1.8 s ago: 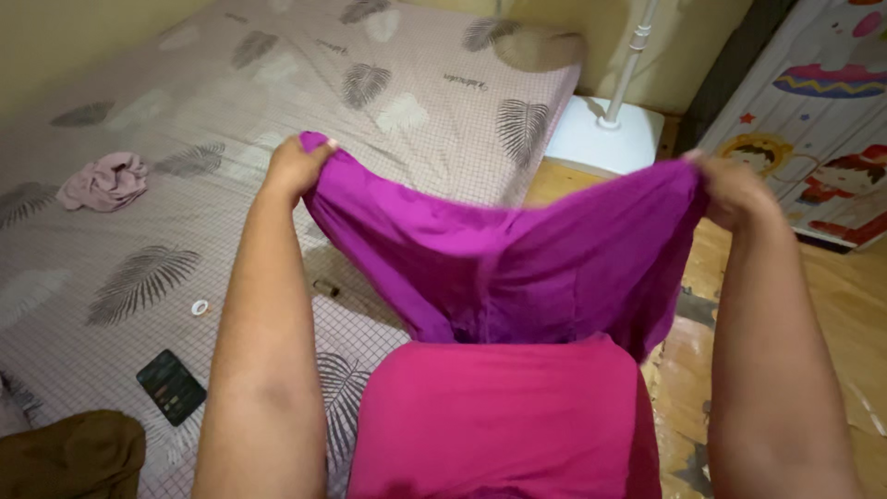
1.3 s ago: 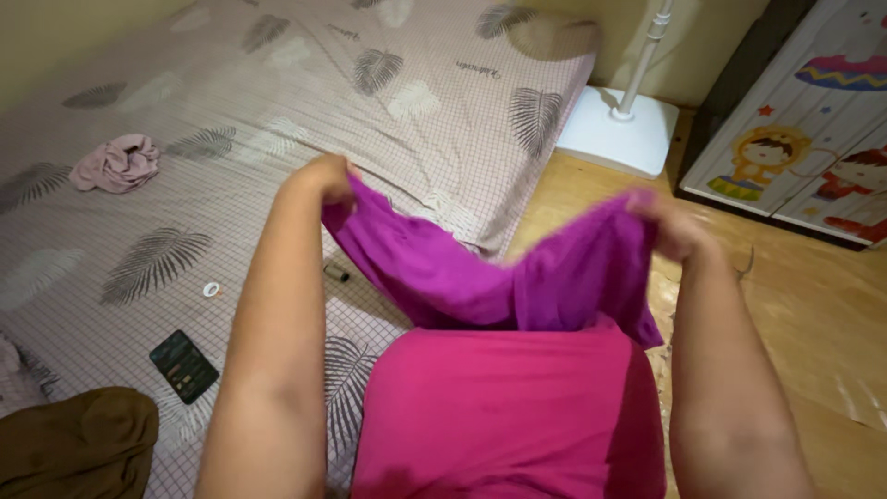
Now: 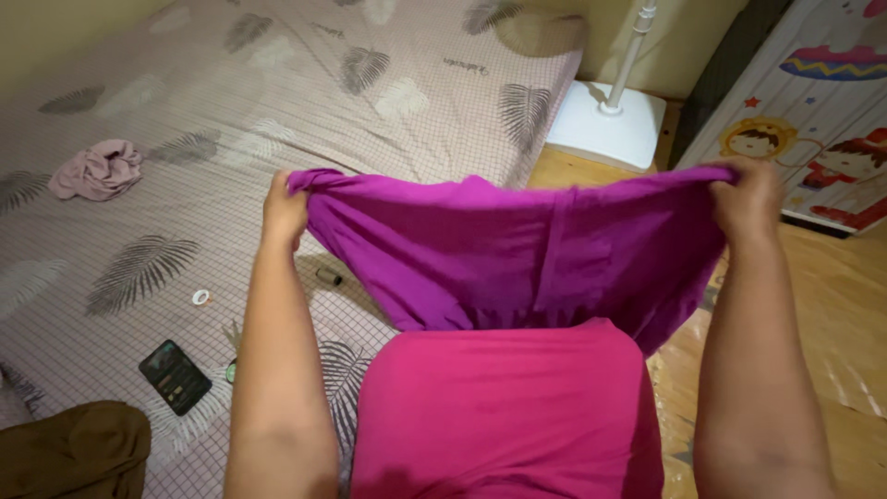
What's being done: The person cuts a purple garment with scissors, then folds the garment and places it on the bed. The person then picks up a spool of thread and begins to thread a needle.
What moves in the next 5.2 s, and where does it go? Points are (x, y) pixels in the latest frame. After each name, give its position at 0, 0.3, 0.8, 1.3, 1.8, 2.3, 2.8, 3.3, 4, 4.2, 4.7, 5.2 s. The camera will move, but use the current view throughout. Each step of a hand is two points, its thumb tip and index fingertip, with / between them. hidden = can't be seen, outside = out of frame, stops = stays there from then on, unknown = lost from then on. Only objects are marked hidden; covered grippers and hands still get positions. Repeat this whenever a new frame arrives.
purple garment: (513, 252) (519, 251) (493, 155) (518, 224) (471, 203) (473, 269) (467, 267) (498, 210) (389, 188) (394, 209) (376, 136) (418, 220)
left hand: (307, 188)/(304, 172) (291, 182)/(285, 167) (120, 25)/(76, 6) (258, 198)/(261, 170) (150, 152)/(152, 142) (330, 139)/(331, 150) (433, 187)/(438, 195) (371, 236)/(381, 219) (188, 109)/(173, 85) (198, 117)/(177, 98) (91, 69)/outside (260, 116)/(260, 100)
right hand: (714, 182)/(708, 161) (735, 149)/(743, 137) (870, 60)/(884, 35) (778, 64)/(794, 40) (733, 82)/(737, 54) (519, 164)/(511, 149) (462, 182)/(458, 166) (553, 61)/(570, 44) (537, 61)/(539, 52) (494, 72)/(503, 62) (554, 24)/outside (494, 75)/(478, 76)

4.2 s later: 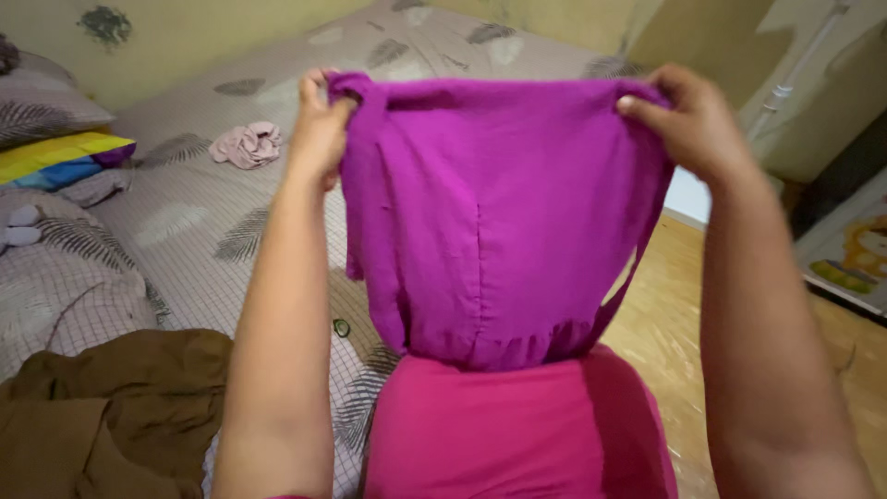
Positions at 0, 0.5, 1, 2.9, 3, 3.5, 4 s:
purple garment: (492, 215) (507, 141) (509, 231) (487, 188) (475, 174) (415, 156) (438, 205)
left hand: (351, 100)/(339, 82) (302, 46)/outside (396, 110)/(398, 97) (442, 225)/(445, 211) (439, 201)/(438, 190) (412, 177)/(424, 179) (441, 262)/(442, 255)
right hand: (622, 107)/(634, 100) (707, 69)/(707, 44) (620, 110)/(603, 109) (478, 65)/(506, 25) (471, 59)/(495, 20) (431, 206)/(447, 189) (424, 183)/(446, 159)

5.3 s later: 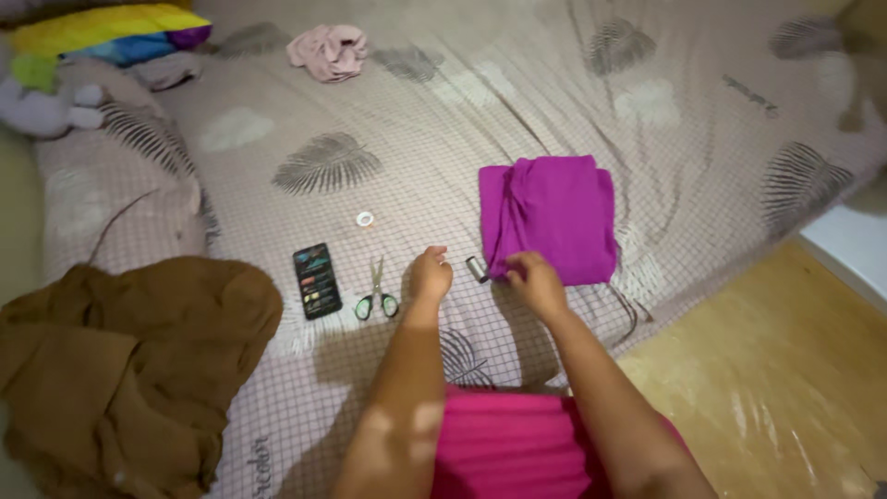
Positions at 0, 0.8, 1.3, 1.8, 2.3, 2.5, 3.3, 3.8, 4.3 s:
spool of thread: (477, 269) (455, 282) (441, 308) (434, 291) (446, 293) stops
left hand: (445, 263)/(443, 249) (368, 310)/(372, 298) (422, 282)/(424, 274) (343, 297)/(347, 292) (354, 291)/(354, 291) (349, 286)/(351, 288) (410, 258)/(410, 255) (438, 250)/(434, 240) (472, 258)/(468, 252)
right hand: (511, 274)/(511, 260) (461, 276)/(458, 278) (438, 279)/(433, 281) (437, 293)/(444, 284) (385, 292)/(382, 279) (382, 294)/(379, 282) (424, 266)/(424, 263) (472, 257)/(474, 253) (487, 260)/(489, 255)

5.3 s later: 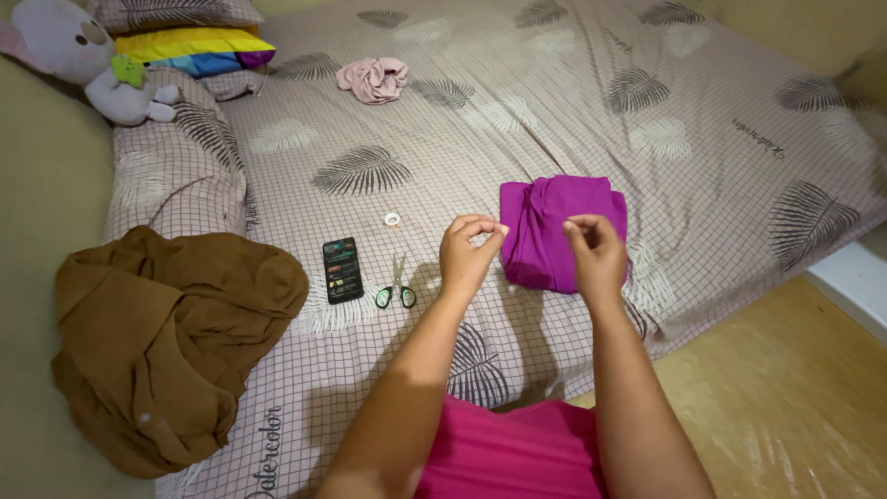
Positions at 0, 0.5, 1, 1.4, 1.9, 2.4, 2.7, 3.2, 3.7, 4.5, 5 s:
spool of thread: (463, 283) (463, 283) (463, 283) (463, 283) (464, 279) (454, 267) (466, 236) (489, 235) (488, 228) (464, 262) (499, 279)
left hand: (505, 232)/(499, 231) (546, 279)/(542, 238) (463, 246)/(461, 239) (391, 275)/(388, 268) (395, 274)/(391, 268) (413, 264)/(411, 256) (459, 239)/(454, 227) (478, 226)/(476, 211) (476, 219)/(471, 219) (459, 254)/(458, 259) (514, 252)/(510, 229)
right hand: (567, 223)/(571, 221) (577, 229)/(578, 227) (503, 265)/(497, 252) (443, 268)/(441, 266) (417, 273)/(416, 278) (447, 270)/(455, 263) (472, 232)/(469, 224) (510, 226)/(497, 222) (554, 225)/(543, 237) (614, 214)/(600, 219) (540, 230)/(530, 242)

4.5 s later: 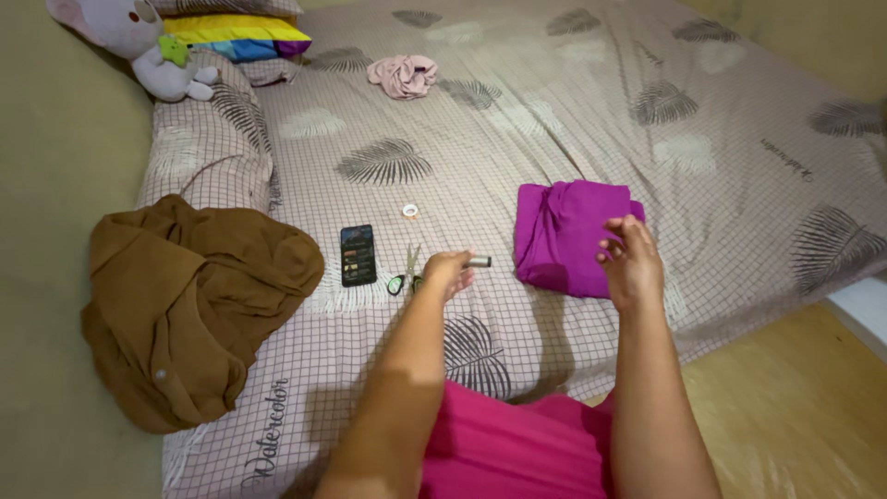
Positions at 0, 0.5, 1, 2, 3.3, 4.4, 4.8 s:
spool of thread: (477, 261) (510, 281) stops
left hand: (473, 252)/(471, 257) (528, 252)/(527, 230) (534, 239)/(531, 229) (496, 231)/(499, 223) (470, 240)/(453, 219) (434, 283)/(437, 275) (434, 271)/(435, 270)
right hand: (632, 221)/(617, 226) (557, 232)/(545, 244) (542, 235)/(536, 245) (535, 225)/(531, 217) (484, 251)/(476, 213) (492, 222)/(492, 225) (492, 221)/(491, 224)

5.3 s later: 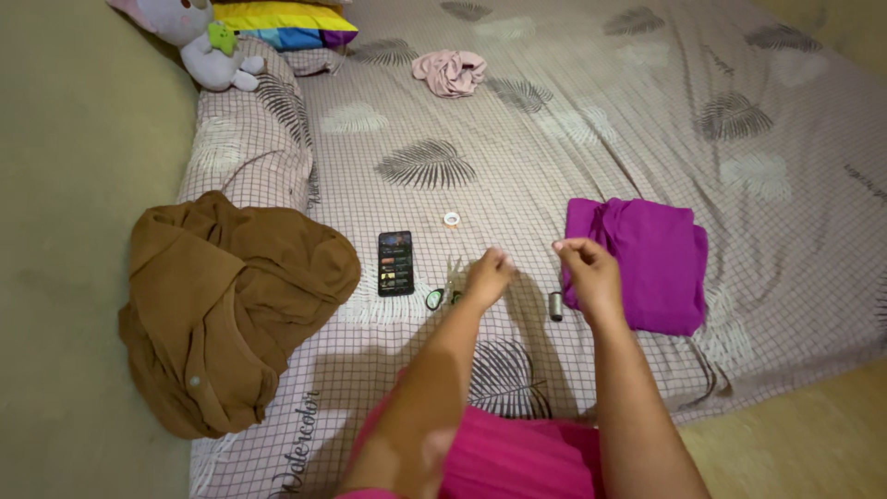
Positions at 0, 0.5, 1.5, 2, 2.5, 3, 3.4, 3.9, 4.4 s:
left hand: (511, 261)/(506, 259) (596, 232)/(594, 226) (736, 303)/(746, 292) (757, 300)/(758, 293) (740, 309)/(755, 277) (717, 296)/(722, 293) (700, 275)/(702, 265) stops
right hand: (559, 245)/(558, 246) (648, 230)/(649, 228) (738, 305)/(732, 303) (763, 316)/(757, 309) (760, 308)/(769, 290) (732, 296)/(741, 278) (708, 284)/(707, 277) (720, 279)/(726, 279) (736, 284)/(738, 276)

